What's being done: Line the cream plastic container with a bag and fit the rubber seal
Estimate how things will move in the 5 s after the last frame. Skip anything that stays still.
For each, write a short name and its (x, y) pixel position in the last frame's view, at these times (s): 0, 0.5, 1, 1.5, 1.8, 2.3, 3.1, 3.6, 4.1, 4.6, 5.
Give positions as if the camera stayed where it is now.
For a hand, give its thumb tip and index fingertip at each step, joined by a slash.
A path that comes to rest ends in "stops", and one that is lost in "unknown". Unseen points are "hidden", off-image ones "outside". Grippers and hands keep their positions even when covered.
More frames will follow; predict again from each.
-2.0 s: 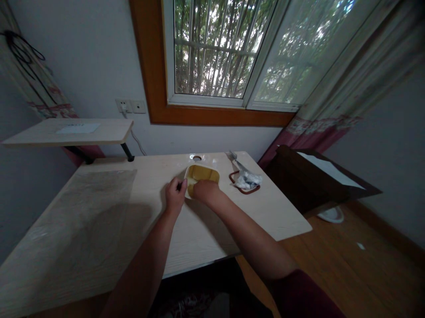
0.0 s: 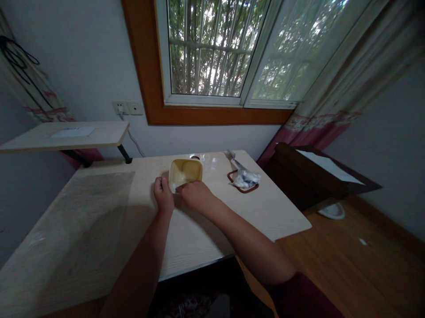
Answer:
cream plastic container: (185, 176) (186, 175) (190, 175) (190, 174) (189, 174) (192, 174) (191, 175) (194, 176) (194, 178) (192, 177) (185, 173)
small white tissue: hidden hidden (178, 187) (178, 171) (176, 177) (178, 172) (180, 186) hidden hidden hidden hidden
left hand: (164, 177)/(166, 185) (165, 178)/(167, 185) (172, 178)/(173, 186) (172, 177)/(177, 178) (171, 177)/(176, 179) (174, 178)/(179, 178) (174, 177)/(177, 184) (177, 179)/(178, 185) (179, 181)/(179, 186) (177, 180)/(176, 186) (174, 178)/(172, 184)
right hand: (183, 195)/(182, 195) (183, 195)/(183, 194) (184, 193)/(180, 194) (182, 186)/(173, 169) (183, 186)/(171, 177) (182, 184)/(177, 167) (184, 189)/(179, 191) (185, 189)/(186, 190) (182, 198)/(186, 193) (190, 197)/(186, 192) (181, 196)/(174, 187)

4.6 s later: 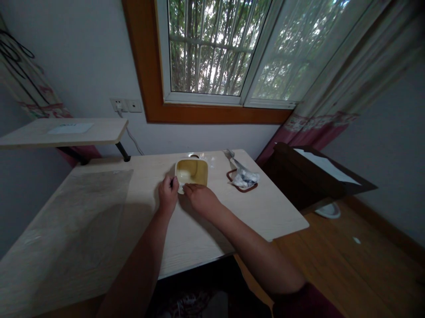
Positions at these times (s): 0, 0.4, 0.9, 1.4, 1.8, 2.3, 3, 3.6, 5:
cream plastic container: (191, 176) (184, 171) stops
small white tissue: hidden hidden hidden (190, 175) (190, 183) (190, 178) (187, 186) (177, 189) (174, 187)
left hand: (176, 179)/(175, 184) (173, 176)/(171, 182) (179, 176)/(173, 183) (181, 177)/(176, 184) (183, 178)/(177, 184) (182, 178)/(176, 185) (180, 178)/(175, 186) (176, 177)/(171, 184) (169, 174)/(166, 182)
right hand: (189, 195)/(185, 191) (180, 195)/(173, 185) (180, 198)/(176, 187) (197, 187)/(192, 177) (191, 194)/(188, 183) (194, 192)/(190, 181) (188, 201)/(182, 185) (186, 204)/(176, 187) (186, 199)/(178, 185)

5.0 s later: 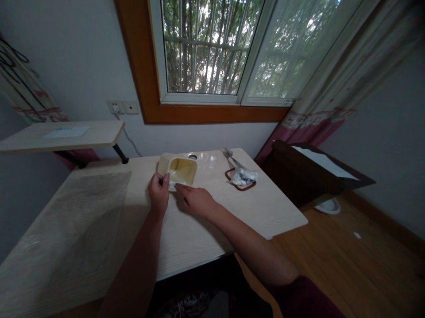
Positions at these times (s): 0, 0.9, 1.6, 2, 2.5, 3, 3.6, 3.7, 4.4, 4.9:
cream plastic container: (179, 171) (184, 174) (190, 175) (190, 176) (189, 176) stops
small white tissue: (173, 187) hidden hidden hidden hidden hidden hidden hidden hidden (173, 175)
left hand: (167, 175)/(164, 183) (173, 179)/(168, 185) (175, 180)/(174, 186) (176, 179)/(173, 186) (173, 180)/(172, 185) stops

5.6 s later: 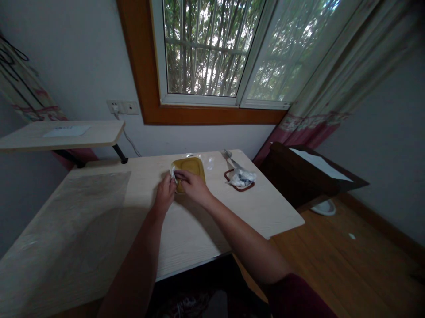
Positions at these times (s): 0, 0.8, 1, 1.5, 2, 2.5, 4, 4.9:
cream plastic container: (189, 174) (193, 175) (190, 175) (189, 172) (190, 170) (191, 171) (195, 170) (202, 174)
small white tissue: (173, 173) hidden hidden hidden (182, 186) (183, 187) (186, 185) hidden
left hand: (174, 180)/(174, 183) (178, 182)/(177, 186) (176, 180)/(175, 186) (174, 178)/(173, 184) (179, 185)/(177, 185) (181, 185)/(177, 185) (185, 179)/(180, 181) (196, 184)/(189, 185)
right hand: (183, 181)/(173, 172) (182, 187)/(185, 188) (180, 186)/(184, 189) (187, 193)/(186, 191) (189, 190)/(187, 189) (190, 191)/(188, 190) (191, 193)/(185, 183) (206, 183)/(208, 183)

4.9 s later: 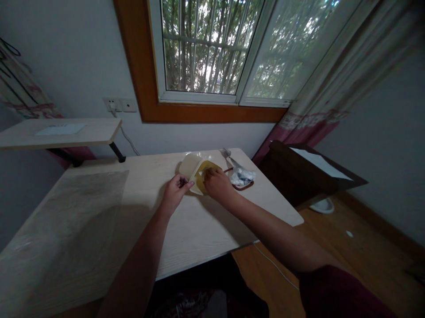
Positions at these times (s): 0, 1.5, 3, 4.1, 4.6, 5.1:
cream plastic container: (201, 173) (200, 175) (196, 174) (193, 172) stops
left hand: (194, 183)/(187, 184) (185, 179)/(182, 181) (179, 177)/(176, 180) (174, 175)/(177, 168) stops
right hand: (205, 183)/(207, 182) (197, 186)/(198, 185) (192, 178)/(193, 178) unknown

